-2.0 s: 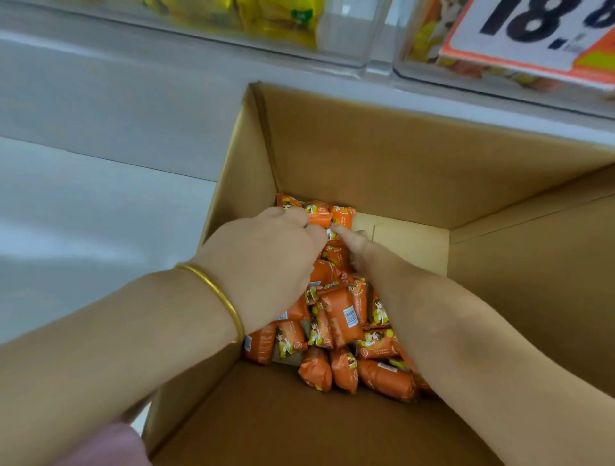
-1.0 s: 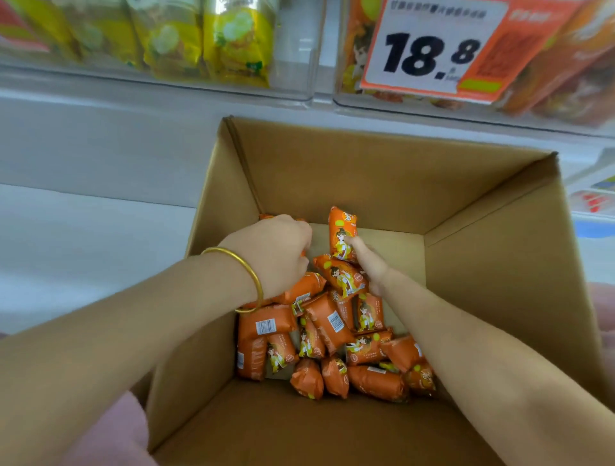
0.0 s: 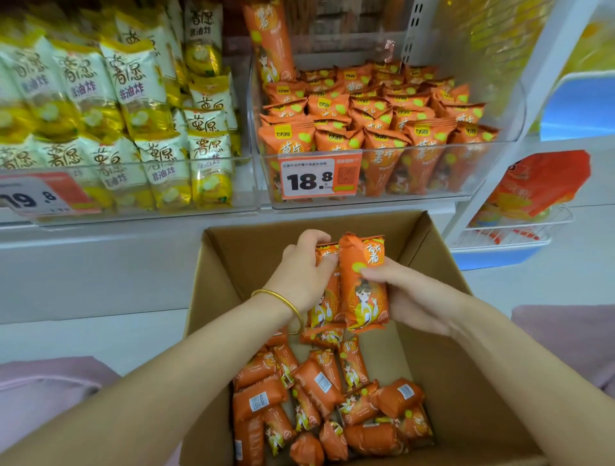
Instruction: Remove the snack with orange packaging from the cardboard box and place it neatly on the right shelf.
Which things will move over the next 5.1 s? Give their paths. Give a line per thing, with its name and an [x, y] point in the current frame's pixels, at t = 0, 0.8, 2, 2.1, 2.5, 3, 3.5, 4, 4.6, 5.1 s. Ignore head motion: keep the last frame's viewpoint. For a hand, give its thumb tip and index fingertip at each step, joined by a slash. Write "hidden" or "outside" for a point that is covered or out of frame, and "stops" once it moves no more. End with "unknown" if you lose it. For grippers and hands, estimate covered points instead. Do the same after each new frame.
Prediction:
orange snack packet: [327, 285] [297, 45] [252, 29] stops
orange snack packet: [363, 282] [337, 63] [298, 64] [301, 54] [279, 65] stops
left hand: [335, 247]/[331, 232] [283, 69]/[282, 45] [254, 105]/[254, 59] [254, 105]/[252, 58] [256, 105]/[246, 53] [255, 103]/[244, 51] [240, 113]/[247, 73] [300, 294]/[311, 291] [295, 298]/[301, 295] [297, 302]/[302, 298]
right hand: [356, 285]/[338, 259] [325, 57]/[309, 51] [281, 57]/[284, 54] [286, 42]/[293, 39] [262, 61]/[297, 47] [261, 74]/[295, 64] [307, 81]/[319, 48] [338, 305]/[336, 312] [315, 331]/[335, 310] [323, 344]/[339, 345]

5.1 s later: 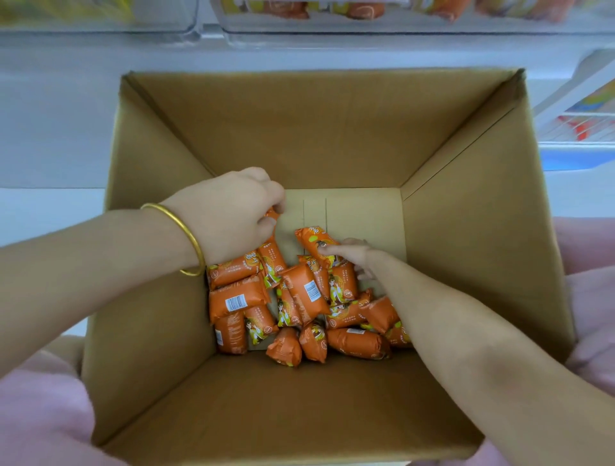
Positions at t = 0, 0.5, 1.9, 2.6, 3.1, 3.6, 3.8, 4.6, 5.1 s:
orange snack packet: [272, 214] [261, 226] [288, 6] hidden hidden hidden hidden hidden hidden
orange snack packet: [319, 246] [314, 233] [474, 12] hidden hidden hidden hidden hidden outside
left hand: [274, 213]/[285, 207] [262, 218]/[264, 216] outside unknown
right hand: [314, 249]/[335, 248] [318, 245]/[329, 236] unknown

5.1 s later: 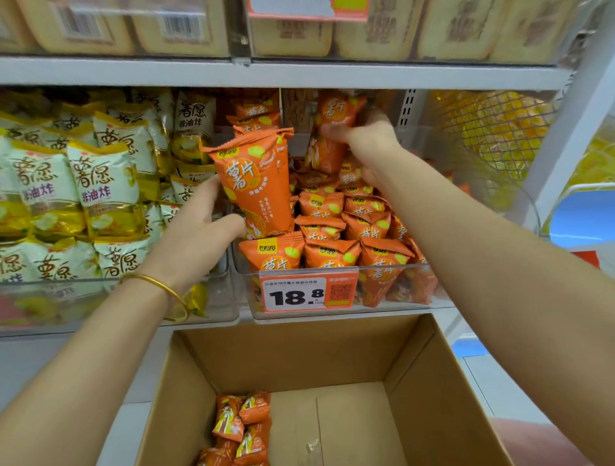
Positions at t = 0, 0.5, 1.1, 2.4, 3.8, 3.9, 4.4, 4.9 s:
orange snack packet: [332, 132] [304, 129] [304, 122] hidden hidden hidden hidden hidden
orange snack packet: outside outside outside outside outside outside outside [429, 454]
left hand: [246, 224]/[255, 183] [246, 226]/[249, 181] [246, 222]/[251, 179] [362, 447]/[356, 430] outside/[387, 456] outside/[388, 465] outside [389, 438]/[380, 447]
right hand: [315, 130]/[341, 117] [300, 135]/[314, 114] [297, 146]/[316, 127] outside outside/[380, 441] outside/[383, 417] [423, 416]/[426, 430] [441, 387]/[431, 392]

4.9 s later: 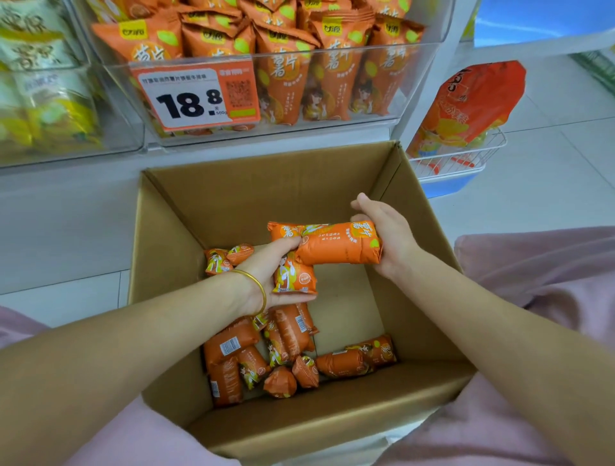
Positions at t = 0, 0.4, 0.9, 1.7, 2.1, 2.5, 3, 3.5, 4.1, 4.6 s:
orange snack packet: [293, 261] [269, 231] [283, 222] [306, 204] [314, 49] outside outside outside outside outside
orange snack packet: [339, 243] [321, 234] [333, 229] [341, 209] [368, 64] outside outside outside outside outside
left hand: [311, 242]/[307, 254] [293, 213]/[274, 220] [289, 223]/[287, 208] [322, 207]/[331, 193] [263, 8]/[274, 1] outside outside outside outside outside
right hand: [356, 198]/[349, 205] [331, 203]/[317, 229] [345, 244]/[341, 200] [347, 181]/[318, 174] outside/[345, 17] outside outside outside outside outside

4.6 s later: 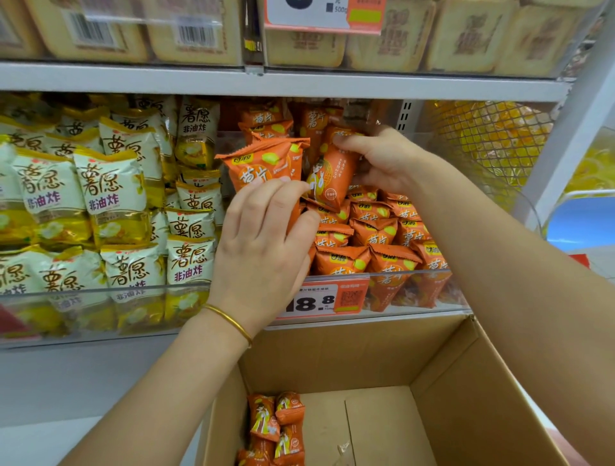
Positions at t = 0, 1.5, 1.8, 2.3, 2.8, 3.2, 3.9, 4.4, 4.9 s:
orange snack packet: [333, 170] [318, 156] [321, 149] [321, 149] [323, 151] [324, 155] [322, 153] [320, 154] hidden
left hand: [301, 222]/[306, 210] [297, 224]/[304, 209] [295, 223]/[303, 212] [295, 227]/[303, 213] [294, 228]/[304, 216] [293, 229]/[303, 215] [292, 229]/[302, 216] [305, 237]/[309, 230] outside
right hand: [328, 143]/[338, 132] [313, 185]/[322, 128] [309, 183]/[326, 133] [303, 163]/[319, 133] [309, 165]/[324, 141] [314, 164]/[328, 146] [312, 172]/[334, 144] [327, 176]/[354, 137] [387, 465]/[379, 451]

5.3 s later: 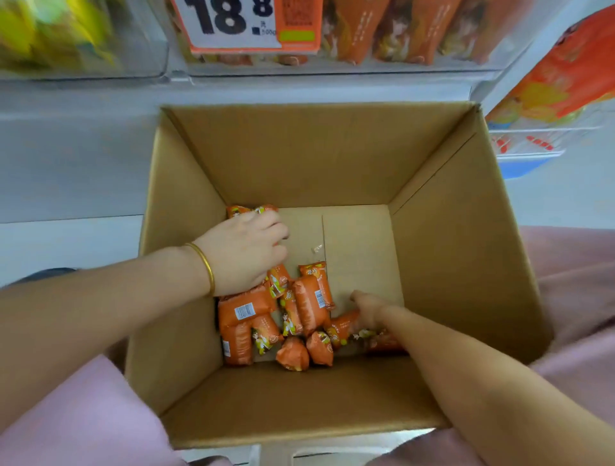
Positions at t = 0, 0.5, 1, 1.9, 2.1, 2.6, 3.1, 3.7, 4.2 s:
orange snack packet: [343, 327] [338, 294] [335, 303] [349, 268] [342, 259] [332, 244] [355, 207] [354, 217] [428, 174]
orange snack packet: [318, 279] [318, 279] [318, 279] [323, 251] [311, 238] [289, 228] [291, 215] [308, 206] [345, 175]
left hand: [256, 267]/[263, 259] [255, 269]/[265, 257] [255, 269]/[264, 256] [295, 250]/[302, 241] [302, 245]/[300, 215] [306, 234]/[303, 233] [306, 219]/[301, 208] [319, 213]/[316, 193] [365, 170]/[359, 165]
right hand: [349, 326]/[353, 304] [321, 281]/[319, 257] [316, 298]/[304, 257] [330, 264]/[317, 232] [327, 251]/[311, 214] [327, 214]/[322, 195] [378, 200]/[347, 206] [353, 222]/[324, 193] [427, 177]/[367, 131]

